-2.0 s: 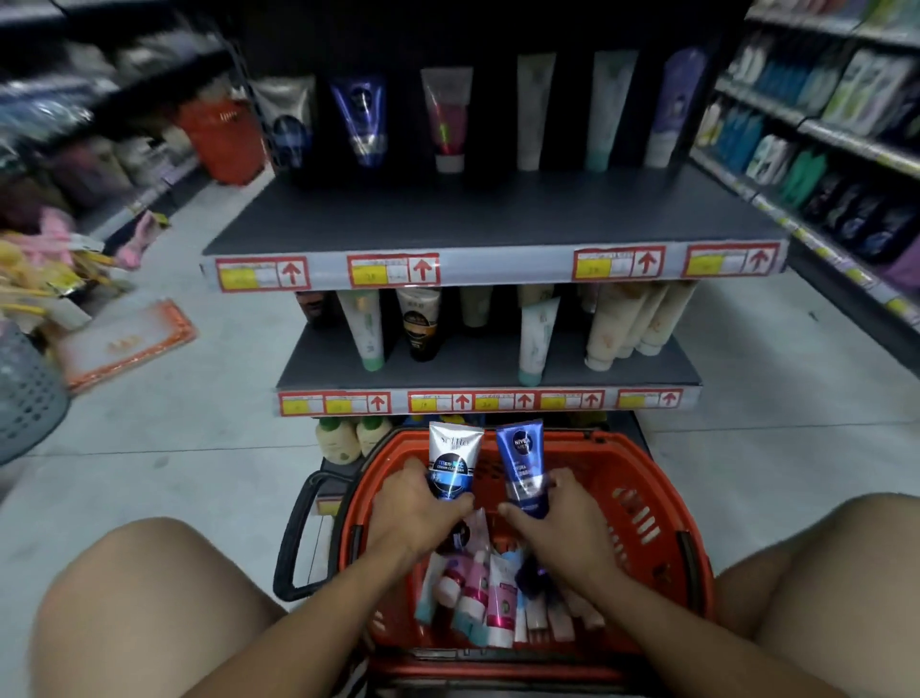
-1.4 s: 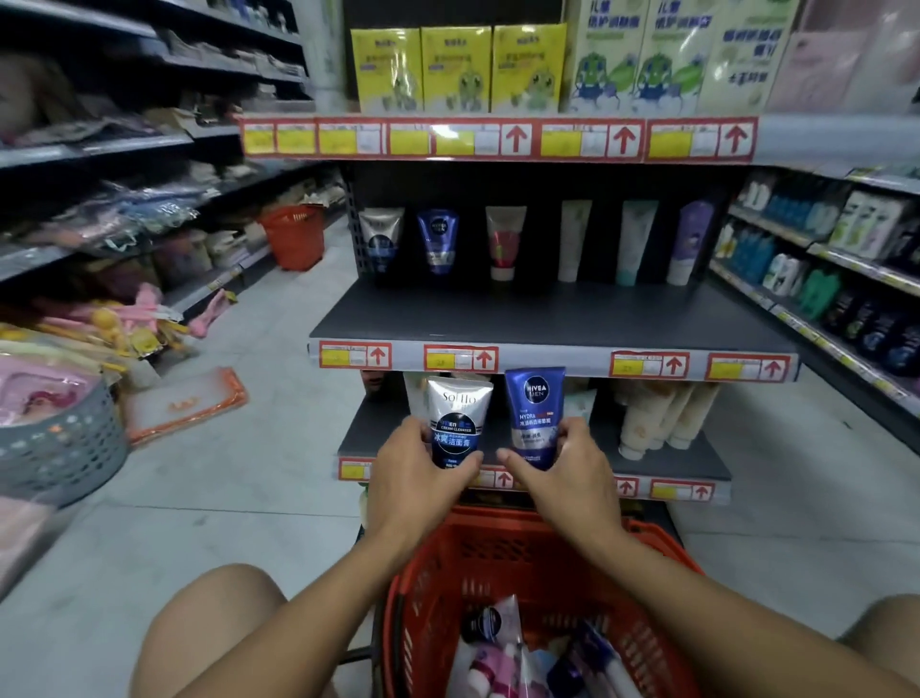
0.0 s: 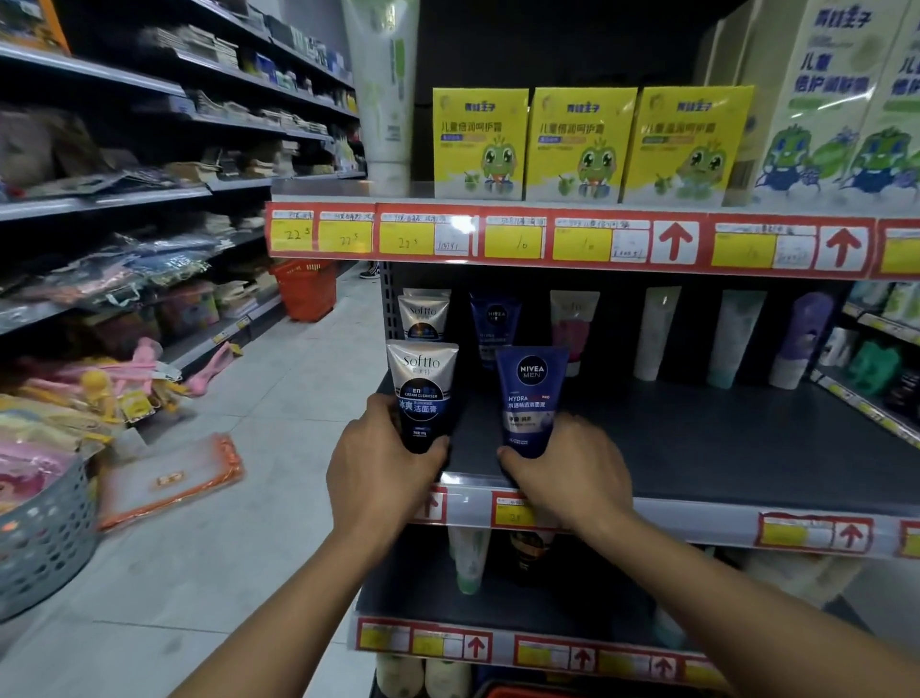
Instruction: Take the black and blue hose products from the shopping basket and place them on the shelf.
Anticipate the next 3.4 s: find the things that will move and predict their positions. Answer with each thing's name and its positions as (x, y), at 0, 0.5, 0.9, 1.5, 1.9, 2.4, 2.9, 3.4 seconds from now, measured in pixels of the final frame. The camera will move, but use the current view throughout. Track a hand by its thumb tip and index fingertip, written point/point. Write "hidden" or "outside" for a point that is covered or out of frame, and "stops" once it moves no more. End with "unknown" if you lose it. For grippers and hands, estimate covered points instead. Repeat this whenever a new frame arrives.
black and silver Softto tube: (421, 393) (418, 354) (417, 346) stops
blue Nivea Men tube: (529, 399) (501, 357) (497, 350) stops
left hand: (446, 434)/(398, 406) (443, 401)/(393, 374) (439, 386)/(394, 368) (438, 381)/(398, 363) (438, 380)/(397, 361) (437, 397)/(392, 372) (432, 424)/(417, 400) (540, 495)/(530, 453)
right hand: (500, 447)/(540, 438) (475, 405)/(505, 390) (473, 396)/(496, 395) (478, 393)/(500, 387) (477, 393)/(501, 386) (477, 404)/(498, 376) (522, 450)/(546, 403) (651, 512)/(652, 490)

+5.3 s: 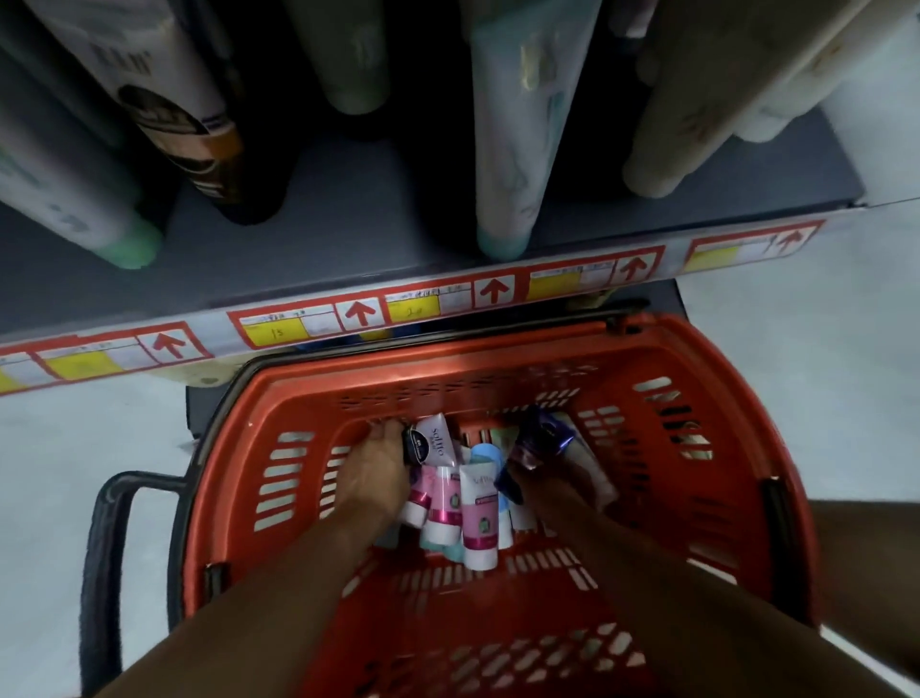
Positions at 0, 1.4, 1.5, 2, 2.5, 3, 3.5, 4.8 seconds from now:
black and silver Softto tube: (428, 443) (440, 446) (433, 443) (232, 436) hidden hidden hidden hidden
blue Nivea Men tube: (538, 439) (544, 470) (545, 475) (509, 501) hidden hidden hidden hidden
left hand: (400, 462)/(401, 432) (456, 496)/(400, 467) (442, 502)/(387, 467) (296, 590)/(170, 515) unknown
right hand: (519, 464)/(523, 472) (506, 509)/(540, 488) (506, 517)/(541, 489) (448, 521)/(532, 458) unknown

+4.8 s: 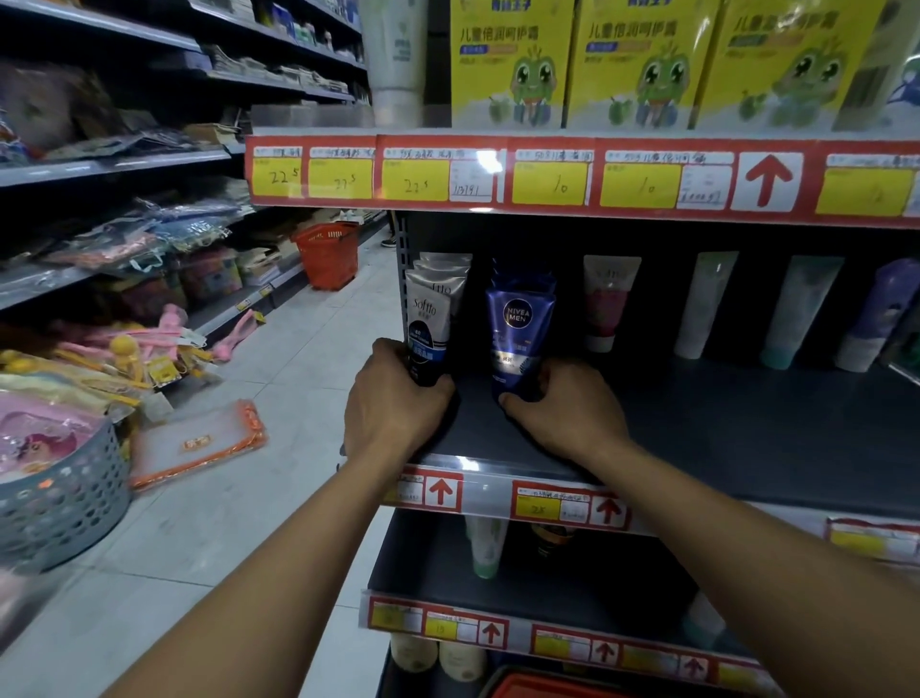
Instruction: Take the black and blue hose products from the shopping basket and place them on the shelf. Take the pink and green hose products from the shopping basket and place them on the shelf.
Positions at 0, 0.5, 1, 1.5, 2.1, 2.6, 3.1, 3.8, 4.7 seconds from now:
left hand: (451, 372)/(405, 349) (450, 364)/(409, 350) (450, 365)/(406, 349) (430, 379)/(408, 359) (579, 511)/(581, 481) (702, 633)/(704, 592) outside/(664, 689) outside outside
right hand: (501, 393)/(524, 381) (501, 392)/(526, 380) (500, 391)/(525, 379) (524, 407)/(542, 386) (710, 519)/(702, 507) (828, 670)/(829, 674) outside outside outside

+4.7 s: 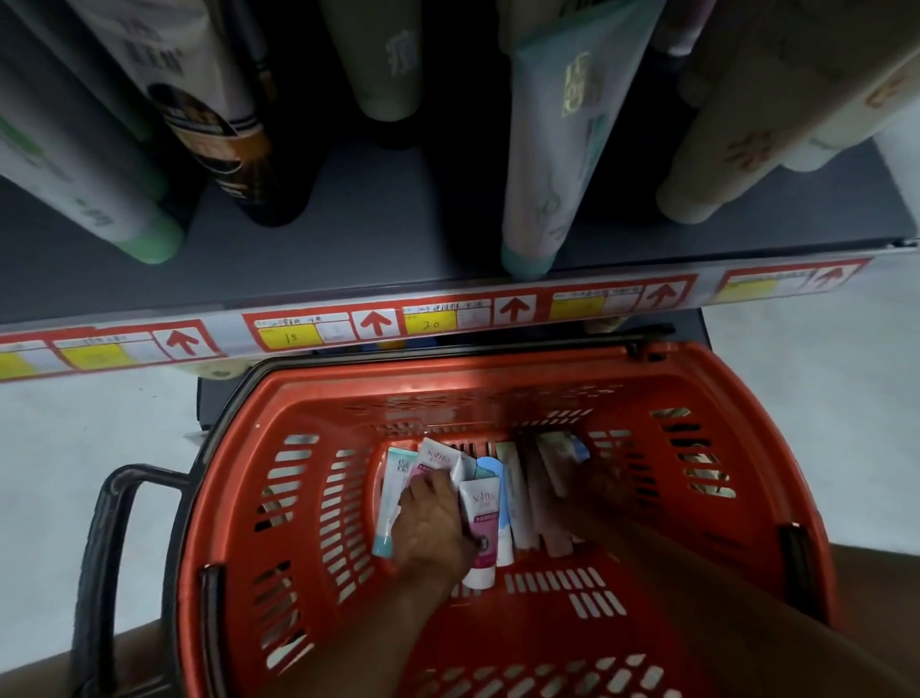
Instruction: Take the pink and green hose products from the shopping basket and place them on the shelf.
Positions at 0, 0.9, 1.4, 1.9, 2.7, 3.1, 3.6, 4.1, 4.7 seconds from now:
pink and white Softto tube: (444, 475) (429, 512) (425, 548) outside hidden hidden hidden hidden hidden
green and white tube: (558, 461) (547, 484) (556, 520) outside hidden hidden hidden hidden hidden
left hand: (486, 534)/(443, 470) (459, 549)/(452, 514) (465, 597)/(427, 520) (436, 696)/(309, 549) unknown
right hand: (547, 497)/(563, 470) (530, 530)/(563, 468) (540, 544)/(566, 484) (554, 624)/(629, 496) unknown

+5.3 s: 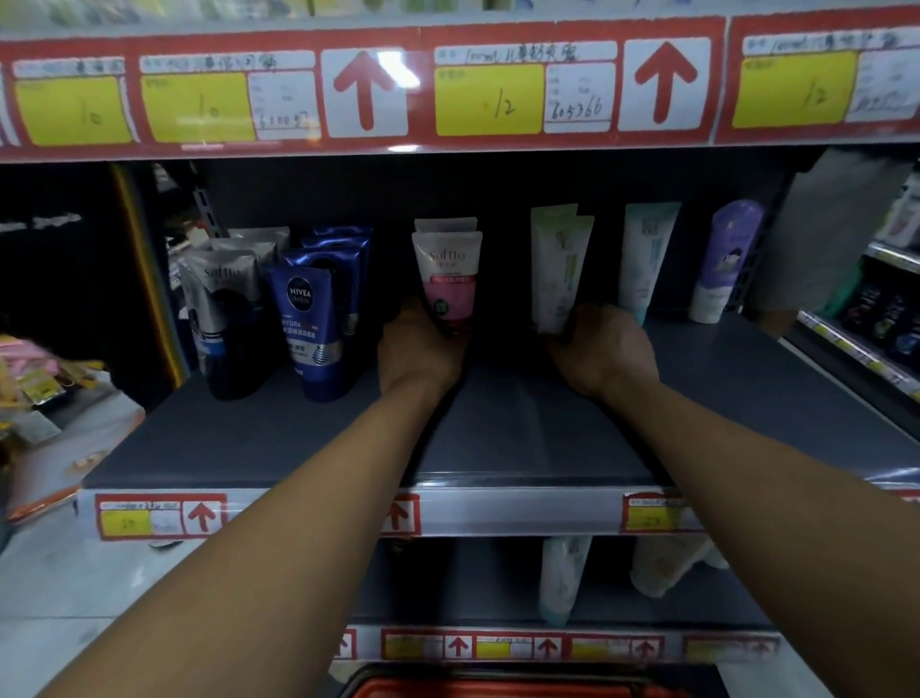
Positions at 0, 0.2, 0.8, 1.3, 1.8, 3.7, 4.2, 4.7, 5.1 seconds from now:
left hand: (469, 322)/(432, 312) (467, 321)/(432, 312) (470, 326)/(428, 313) (468, 354)/(435, 343) (475, 429)/(461, 419) outside outside outside outside
right hand: (542, 332)/(575, 338) (543, 332)/(574, 336) (540, 333)/(577, 330) (552, 361)/(582, 338) (611, 428)/(612, 437) unknown

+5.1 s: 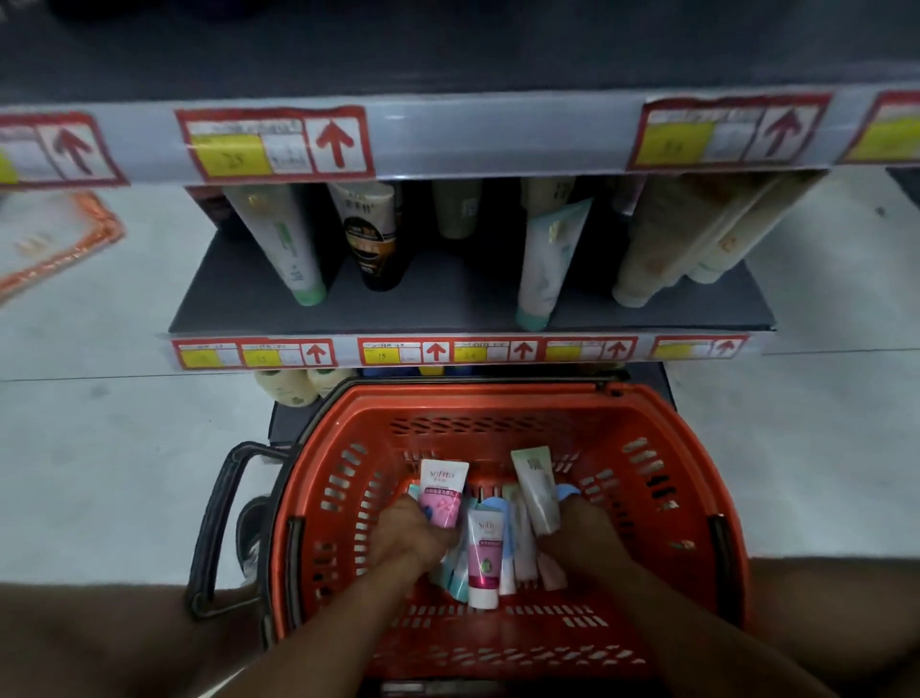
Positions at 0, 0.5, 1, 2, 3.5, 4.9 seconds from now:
pink and white Softto tube: (440, 496) (443, 463) (420, 367) outside outside outside
green and white tube: (536, 491) (551, 474) (606, 377) outside outside outside
left hand: (465, 531)/(427, 520) (464, 508)/(429, 483) (464, 432)/(390, 383) outside outside outside
right hand: (540, 539)/(552, 510) (543, 517)/(568, 489) (552, 434)/(600, 388) outside outside outside

